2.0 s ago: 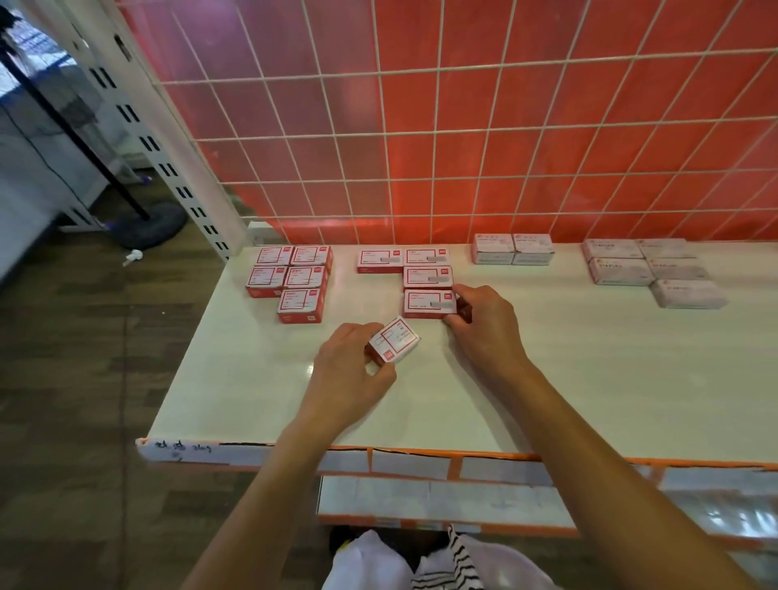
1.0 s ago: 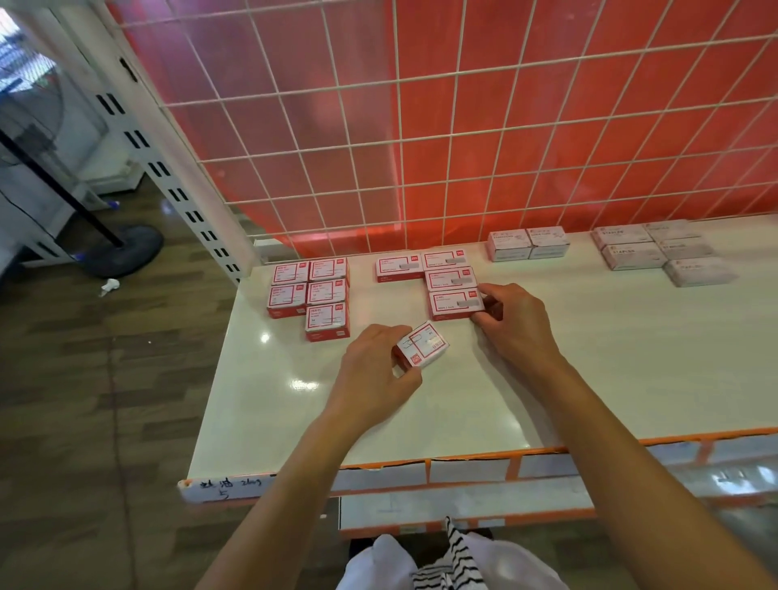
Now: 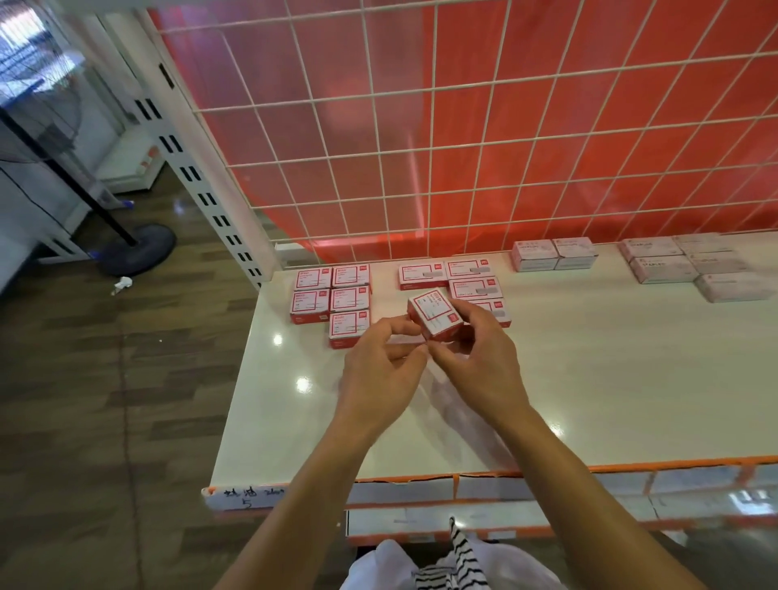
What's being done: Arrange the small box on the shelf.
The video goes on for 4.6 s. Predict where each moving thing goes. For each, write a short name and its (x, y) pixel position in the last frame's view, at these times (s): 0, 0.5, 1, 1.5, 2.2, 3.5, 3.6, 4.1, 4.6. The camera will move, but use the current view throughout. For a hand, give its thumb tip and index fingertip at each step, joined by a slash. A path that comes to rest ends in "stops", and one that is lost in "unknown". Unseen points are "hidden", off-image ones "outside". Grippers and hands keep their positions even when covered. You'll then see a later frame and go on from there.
small red and white box: (434, 314) (395, 337) (323, 334) (301, 334) (311, 331) stops
left hand: (425, 341)/(418, 326) (409, 354)/(394, 299) (335, 352)/(320, 307) (314, 349)/(302, 311) (307, 344)/(294, 307) (393, 354)/(383, 316) (418, 359)/(409, 322) (502, 381)/(502, 343) (582, 378)/(590, 338)
right hand: (420, 336)/(443, 293) (402, 352)/(401, 309) (387, 362)/(379, 328) (381, 376)/(384, 343) (379, 371)/(380, 342) (429, 365)/(432, 330) (449, 367)/(450, 333) (526, 388)/(526, 349) (589, 398)/(597, 367)

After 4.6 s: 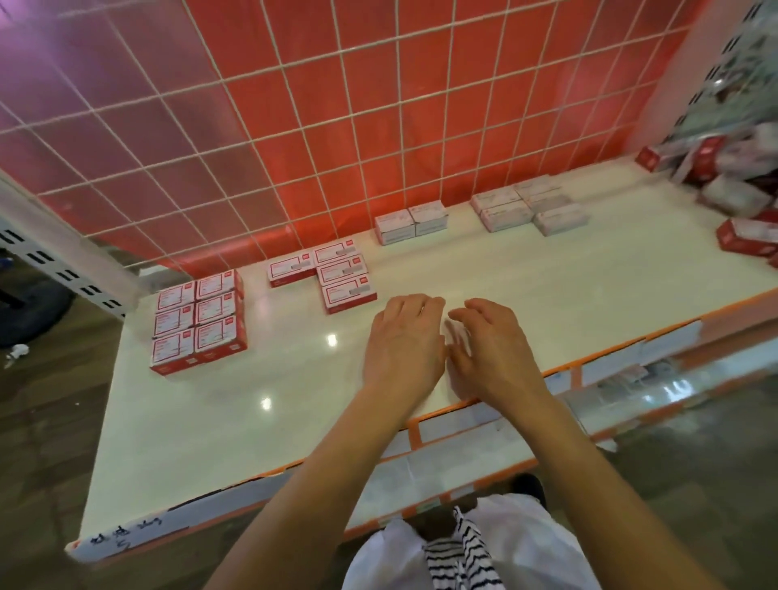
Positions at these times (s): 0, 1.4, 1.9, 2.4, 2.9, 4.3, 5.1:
small red and white box: (746, 236) (746, 236) (692, 246) (653, 248) (581, 272) (374, 353) (339, 371)
small red and white box: hidden hidden (735, 255) (710, 245) (639, 245) (437, 332) (396, 349)
left hand: (438, 329)/(440, 291) (737, 253)/(735, 207) (704, 252)/(681, 221) (675, 256)/(642, 228) (600, 279)/(570, 249) (384, 369)/(358, 335) (350, 387)/(320, 354)
right hand: (453, 346)/(456, 316) (766, 257)/(765, 236) (728, 267)/(734, 227) (692, 255)/(712, 209) (619, 258)/(638, 209) (448, 346)/(448, 306) (410, 357)/(395, 316)

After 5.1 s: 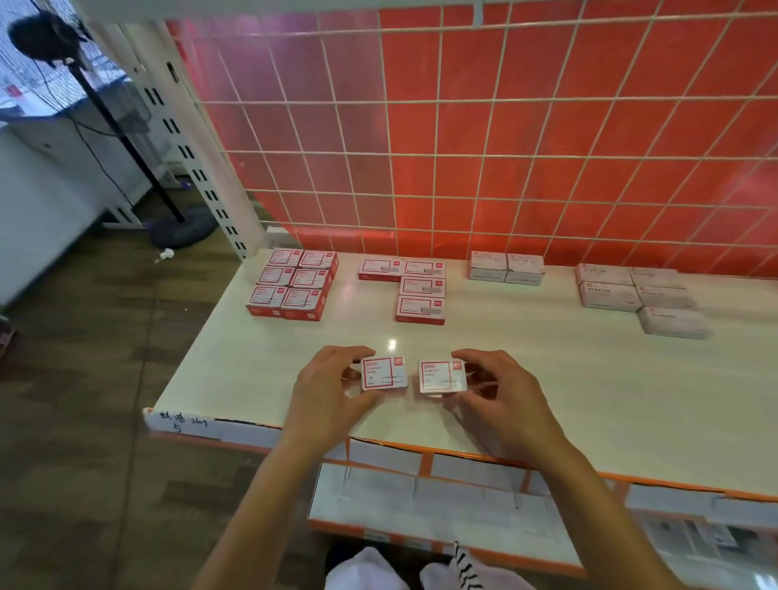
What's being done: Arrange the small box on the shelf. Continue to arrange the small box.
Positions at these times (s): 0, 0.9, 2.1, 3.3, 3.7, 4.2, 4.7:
small red and white box: (383, 373) (257, 332) (260, 322) stops
small red and white box: (441, 377) (322, 342) (296, 325) stops
left hand: (387, 392)/(374, 351) (257, 347)/(255, 311) (253, 333)/(248, 304) (249, 334)/(247, 295) (251, 326)/(246, 294) (330, 343)/(321, 309) (446, 384)/(443, 338)
right hand: (451, 390)/(452, 347) (322, 355)/(337, 316) (289, 333)/(308, 303) (320, 335)/(329, 305) (308, 336)/(323, 309) (345, 345)/(358, 315) (453, 380)/(463, 345)

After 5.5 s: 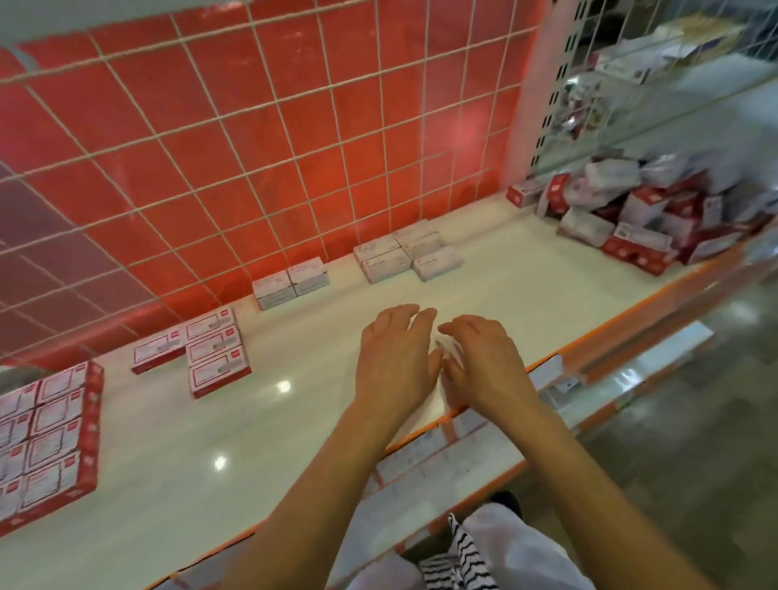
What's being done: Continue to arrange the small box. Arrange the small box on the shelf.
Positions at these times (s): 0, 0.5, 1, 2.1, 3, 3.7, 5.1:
long red and white staple box: (639, 242) (639, 242) (639, 241) (588, 228) (550, 270) (518, 266) (366, 357)
white staples box: (611, 174) (611, 174) (611, 174) (611, 174) (594, 185) (538, 245) (396, 343)
left hand: (435, 340)/(433, 298) (568, 275)/(552, 243) (628, 257)/(612, 223) (616, 236)/(573, 219) (563, 283)/(534, 260) (525, 279)/(507, 257) (381, 373)/(368, 340)
right hand: (443, 354)/(439, 323) (576, 275)/(569, 254) (643, 248)/(651, 226) (606, 251)/(598, 224) (628, 188)/(621, 162) (550, 258)/(549, 229) (412, 348)/(382, 314)

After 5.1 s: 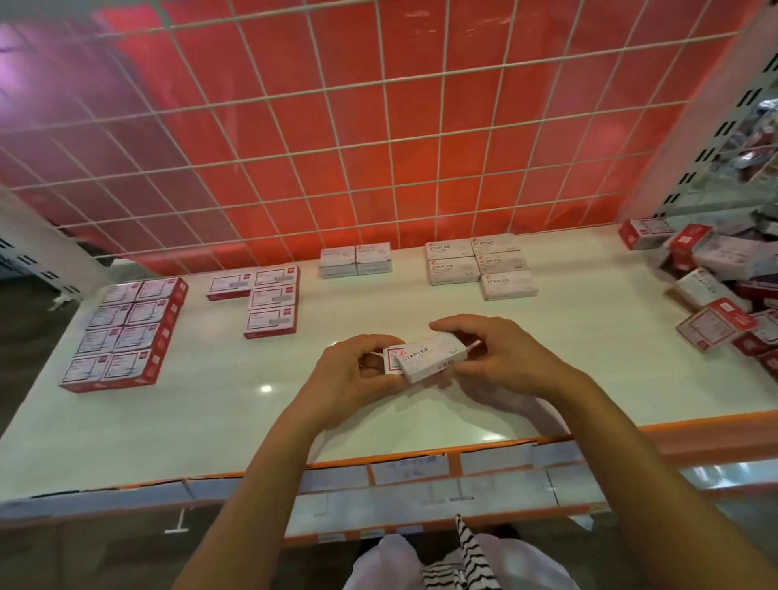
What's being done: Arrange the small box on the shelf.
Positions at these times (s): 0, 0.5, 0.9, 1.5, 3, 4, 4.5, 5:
long red and white staple box: (396, 359) (338, 363) (301, 360) (308, 366) (228, 309) stops
white staples box: (432, 355) (376, 364) (366, 356) (369, 357) (280, 357) (283, 327) (280, 318) (289, 322)
left hand: (405, 380)/(405, 343) (343, 386)/(338, 348) (291, 380)/(289, 345) (305, 385)/(294, 345) (211, 317)/(201, 293) (254, 322)/(266, 298) (264, 296)/(280, 299) (282, 322)/(283, 292)
right hand: (445, 367)/(427, 322) (387, 376)/(381, 341) (378, 375)/(378, 342) (379, 375)/(378, 341) (288, 377)/(297, 340) (292, 350)/(298, 313) (305, 334)/(291, 308) (304, 338)/(322, 289)

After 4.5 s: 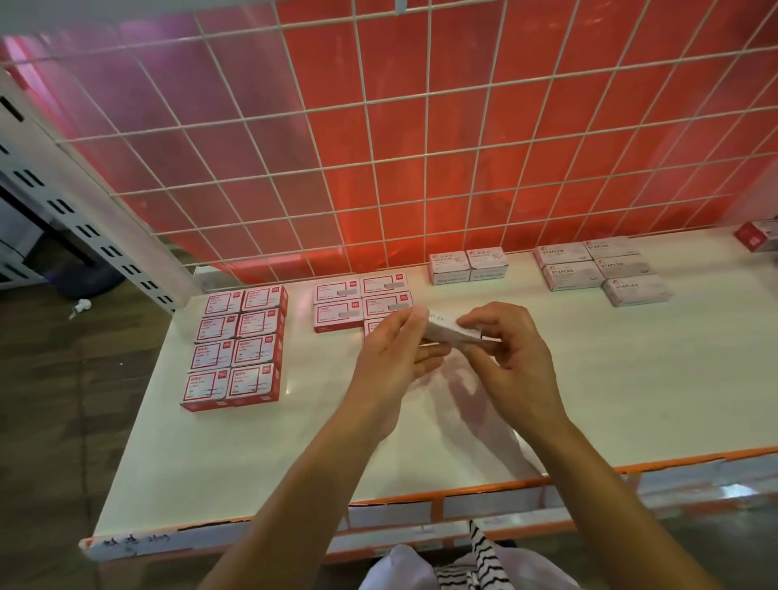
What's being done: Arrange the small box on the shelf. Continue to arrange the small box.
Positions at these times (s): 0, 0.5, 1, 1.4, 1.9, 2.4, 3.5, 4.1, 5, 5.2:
white staples box: (450, 330) (454, 333) (459, 336) (471, 335) (523, 324) (575, 307) (587, 297) stops
left hand: (425, 306)/(436, 308) (442, 334)/(441, 301) (448, 351)/(443, 309) (457, 349)/(447, 307) (512, 336)/(499, 299) (573, 319)/(556, 291) (577, 308)/(565, 283) (604, 354)/(597, 329) outside outside
right hand: (459, 346)/(461, 319) (462, 350)/(475, 298) (481, 353)/(474, 306) (488, 347)/(482, 309) (548, 337)/(542, 293) (637, 340)/(633, 307) (636, 363)/(630, 333) (636, 388)/(645, 357) outside outside

